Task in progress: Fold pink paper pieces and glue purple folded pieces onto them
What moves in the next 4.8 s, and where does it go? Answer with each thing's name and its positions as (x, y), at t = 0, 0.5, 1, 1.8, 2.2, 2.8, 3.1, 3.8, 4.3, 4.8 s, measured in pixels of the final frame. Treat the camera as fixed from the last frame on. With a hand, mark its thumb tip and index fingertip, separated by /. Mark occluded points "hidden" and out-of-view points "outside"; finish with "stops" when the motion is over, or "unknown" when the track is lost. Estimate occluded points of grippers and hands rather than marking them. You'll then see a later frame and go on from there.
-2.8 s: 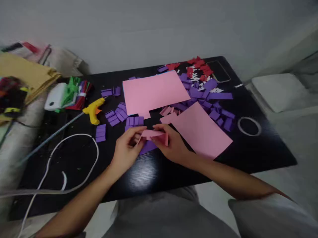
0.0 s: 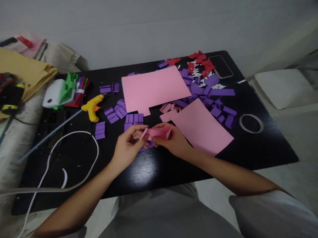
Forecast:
folded pink paper piece: (156, 133) (146, 143) (146, 150) (152, 161) (150, 166) (142, 169) (141, 169) (137, 174) (147, 181) (144, 179)
left hand: (150, 136)/(149, 128) (142, 135)/(145, 128) (146, 140)/(146, 134) (152, 147)/(147, 143) (153, 154)/(148, 149) (152, 151)/(147, 150) (151, 151)/(145, 149) (152, 158)/(143, 152) (156, 167)/(148, 158) (151, 164)/(145, 156)
right hand: (152, 140)/(153, 131) (156, 135)/(150, 131) (151, 140)/(151, 135) (154, 148)/(148, 140) (153, 152)/(153, 149) (151, 151)/(149, 149) (151, 152)/(148, 148) (155, 165)/(153, 157) (159, 165)/(157, 164) (161, 163)/(158, 164)

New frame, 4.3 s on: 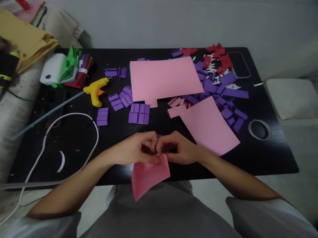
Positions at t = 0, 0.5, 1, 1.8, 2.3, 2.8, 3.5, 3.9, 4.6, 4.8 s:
folded pink paper piece: (150, 175) (146, 172) (148, 181) (150, 180) (148, 174) (156, 138) (155, 123) (155, 133) stops
left hand: (160, 161)/(152, 151) (155, 158)/(149, 149) (156, 164)/(151, 153) (153, 163)/(151, 153) (154, 156)/(154, 149) (145, 147)/(152, 129) (152, 128)/(141, 121) (149, 128)/(147, 129) (147, 126)/(148, 115) (153, 130)/(147, 131)
right hand: (162, 159)/(161, 158) (164, 157)/(162, 158) (165, 168)/(158, 174) (163, 173)/(161, 176) (165, 174)/(158, 166) (164, 144)/(163, 138) (160, 134)/(166, 119) (167, 125)/(166, 122) (159, 131)/(159, 127) (158, 132)/(159, 129)

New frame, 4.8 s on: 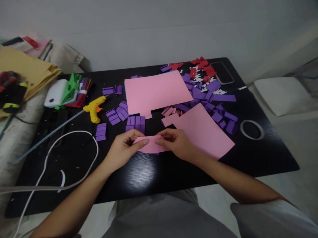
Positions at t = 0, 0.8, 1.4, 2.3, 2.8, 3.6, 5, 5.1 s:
folded pink paper piece: (151, 144) (151, 140) (151, 144) (147, 143) (149, 150) (153, 148) (147, 137) (148, 136)
left hand: (148, 141)/(144, 142) (143, 138)/(143, 136) (148, 141)/(149, 139) (142, 135)/(142, 138) (150, 141)/(149, 144) (146, 141)/(145, 146) (143, 144)/(147, 142) (143, 146)/(149, 143)
right hand: (154, 142)/(155, 139) (157, 138)/(157, 136) (155, 140)/(154, 140) (156, 137)/(157, 141) (152, 148)/(152, 136) (154, 143)/(155, 144) (157, 144)/(159, 132) (155, 150)/(154, 136)

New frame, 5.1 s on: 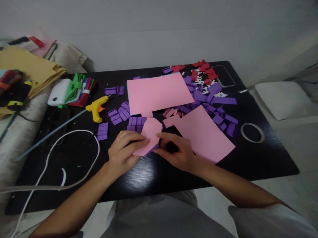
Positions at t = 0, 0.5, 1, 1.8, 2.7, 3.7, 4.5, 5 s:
folded pink paper piece: (149, 136) (153, 128) (150, 127) (146, 131) (149, 131) (142, 135) (145, 151) (148, 164)
left hand: (145, 146)/(151, 144) (151, 145)/(147, 129) (149, 140)/(144, 142) (152, 140)/(144, 128) (147, 134)/(140, 130) (152, 141)/(146, 132) (132, 154)/(138, 154) (151, 192)/(157, 177)
right hand: (156, 150)/(156, 136) (158, 145)/(156, 140) (156, 143)/(162, 139) (153, 146)/(154, 142) (156, 141)/(160, 129) (156, 146)/(160, 136) (164, 152)/(158, 154) (169, 180)/(155, 173)

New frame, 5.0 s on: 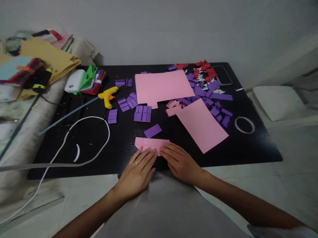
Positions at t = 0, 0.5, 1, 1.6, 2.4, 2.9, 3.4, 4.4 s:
folded pink paper piece: (152, 145) (152, 145) (152, 145) (152, 144) (151, 146) (152, 157) (153, 155) (161, 152)
left hand: (153, 168)/(159, 156) (157, 168)/(160, 155) (157, 167)/(160, 154) (154, 168)/(155, 152) (144, 166)/(149, 155) (147, 173)/(151, 164) (147, 149)/(147, 149) (156, 158)/(160, 148)
right hand: (169, 159)/(157, 152) (170, 160)/(165, 151) (169, 159)/(165, 149) (158, 165)/(153, 152) (156, 165)/(153, 153) (162, 174)/(158, 166) (162, 147)/(159, 146) (170, 149)/(168, 142)

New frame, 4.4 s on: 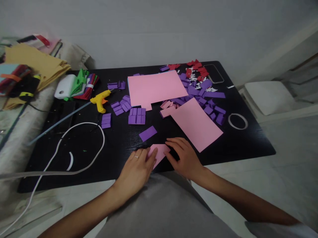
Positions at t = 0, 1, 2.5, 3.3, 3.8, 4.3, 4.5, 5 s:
folded pink paper piece: (158, 154) (158, 163) (158, 160) (156, 150) (154, 152) (148, 128) (145, 108) (138, 100)
left hand: (152, 161)/(157, 150) (150, 148)/(153, 148) (150, 150)/(152, 147) (150, 146)/(152, 145) (150, 141)/(150, 143) (141, 109)/(143, 115) (136, 77)/(137, 87) (128, 70)/(129, 80)
right hand: (166, 151)/(164, 143) (157, 147)/(153, 150) (158, 147)/(156, 146) (158, 146)/(158, 139) (156, 136)/(156, 138) (145, 108)/(146, 112) (139, 74)/(146, 84) (133, 87)/(144, 75)

